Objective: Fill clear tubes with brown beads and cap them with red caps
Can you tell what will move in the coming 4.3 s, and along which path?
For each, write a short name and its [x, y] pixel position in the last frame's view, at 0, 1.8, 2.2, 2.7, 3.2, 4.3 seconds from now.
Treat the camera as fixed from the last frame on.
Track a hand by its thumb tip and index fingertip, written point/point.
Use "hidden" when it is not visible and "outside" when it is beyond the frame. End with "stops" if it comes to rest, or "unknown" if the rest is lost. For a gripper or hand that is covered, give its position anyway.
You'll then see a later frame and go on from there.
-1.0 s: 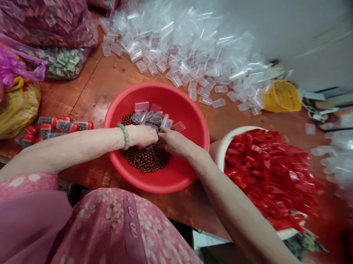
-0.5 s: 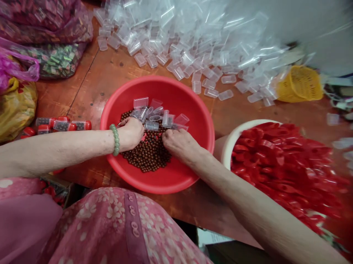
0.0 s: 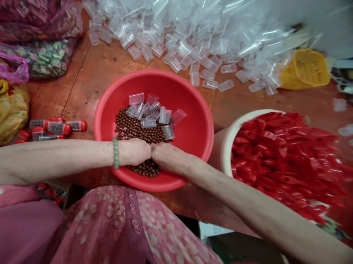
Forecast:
clear plastic tube: hidden [140, 140] [142, 144] [136, 147] [144, 133] [146, 128]
left hand: [140, 156]/[141, 158] [146, 155]/[147, 137] [150, 159]/[145, 149] [150, 158]/[146, 153] [160, 144]/[152, 138] [160, 136]/[158, 128]
right hand: [155, 156]/[149, 157] [148, 154]/[140, 155] [148, 158]/[148, 160] [174, 161]/[164, 161] [250, 161]/[256, 165] unknown

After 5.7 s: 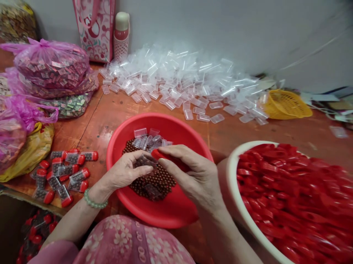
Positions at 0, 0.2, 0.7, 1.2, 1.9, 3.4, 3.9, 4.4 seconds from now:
clear plastic tube: [145, 163] [144, 163] [147, 163] [141, 164] [145, 165] [153, 171] hidden hidden
red plastic cap: [157, 154] [149, 156] [151, 155] [145, 157] [148, 155] hidden hidden hidden
left hand: [159, 170]/[158, 162] [160, 171]/[162, 162] [158, 169]/[162, 164] [151, 162]/[150, 168] [149, 157]/[152, 165] [144, 144]/[149, 159] unknown
right hand: [162, 160]/[157, 151] [154, 160]/[149, 157] [155, 158]/[153, 158] [150, 163]/[145, 163] [150, 159]/[152, 153] [138, 172]/[138, 147] [169, 194]/[147, 196] [153, 191]/[143, 186]

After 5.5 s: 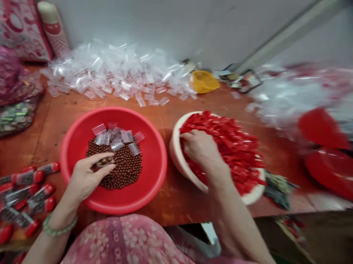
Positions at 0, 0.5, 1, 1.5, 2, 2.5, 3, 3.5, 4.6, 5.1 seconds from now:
clear plastic tube: [104, 162] [104, 163] [100, 164] [86, 159] [88, 159] [93, 158] [95, 160] [86, 158] [101, 166] [100, 165]
red plastic cap: hidden [192, 138] [159, 143] [108, 152] [106, 160] [108, 155] [109, 163] [117, 153] [102, 157] [107, 153]
left hand: [115, 166]/[113, 157] [112, 168]/[115, 159] [109, 168]/[112, 161] [101, 162]/[100, 155] [101, 159]/[100, 157] [107, 157]/[104, 156] [107, 163]/[105, 159] [98, 158]/[101, 156] [110, 171]/[115, 166] [110, 172]/[114, 165]
right hand: [188, 140]/[182, 141] [191, 139]/[192, 136] unknown

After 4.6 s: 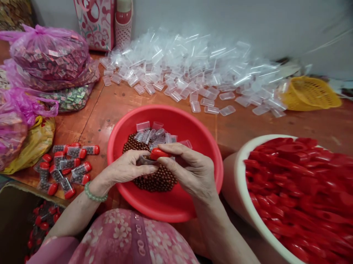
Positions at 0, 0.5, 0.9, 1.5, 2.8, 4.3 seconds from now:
red plastic cap: [158, 154] [162, 151] [158, 153] [163, 152] [168, 152] [167, 150]
left hand: [160, 171]/[163, 166] [158, 171]/[161, 165] [155, 168]/[157, 163] [161, 170]/[160, 168] [158, 167]/[153, 167] [153, 173]/[155, 162]
right hand: [159, 158]/[157, 149] [162, 156]/[161, 146] [160, 157]/[159, 147] [163, 156]/[163, 147] [168, 157]/[168, 147] [167, 154]/[167, 144]

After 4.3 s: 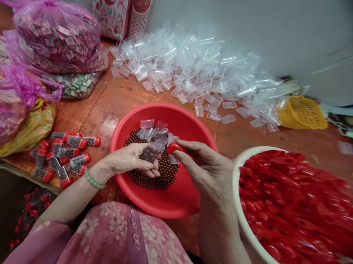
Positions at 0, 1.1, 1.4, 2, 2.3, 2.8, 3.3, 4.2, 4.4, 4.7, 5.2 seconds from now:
red plastic cap: [174, 148] [157, 141] [154, 140] [156, 143] [154, 145] [155, 139] [153, 143] [149, 145] [152, 147] [159, 142] [155, 141]
left hand: [159, 168]/[160, 159] [162, 167]/[157, 161] [164, 164]/[156, 159] [156, 161]/[152, 162] [158, 162]/[152, 162] [165, 155]/[158, 158] [153, 131]/[159, 157] [144, 133]/[156, 144] [148, 136]/[156, 146] [148, 130]/[159, 151] [134, 126]/[149, 140]
right hand: [174, 152]/[175, 142] [159, 140]/[160, 140] [156, 139]/[157, 138] [158, 145]/[155, 145] [157, 147]/[154, 147] [145, 156]/[151, 134] [140, 158]/[150, 137] [140, 163]/[146, 137] [140, 162]/[148, 138] [149, 156]/[167, 132] [147, 155]/[160, 130]

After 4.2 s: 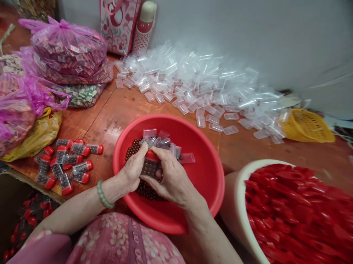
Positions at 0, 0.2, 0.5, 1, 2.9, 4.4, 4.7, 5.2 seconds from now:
clear plastic tube: [150, 167] [152, 168] [158, 165] [154, 162] hidden hidden hidden hidden
clear plastic tube: hidden hidden hidden hidden [173, 160] hidden [140, 181] [158, 174]
red plastic cap: [152, 155] [155, 158] [162, 153] [159, 152] hidden hidden hidden hidden
left hand: [147, 143]/[159, 154] [151, 146]/[159, 157] [151, 141]/[163, 162] [137, 136]/[153, 151] unknown
right hand: [143, 173]/[149, 147] [143, 172]/[151, 149] [152, 166]/[170, 143] [150, 165]/[163, 142] [168, 166]/[171, 162] [142, 185]/[138, 185] [140, 189]/[132, 181] [160, 183]/[152, 179]

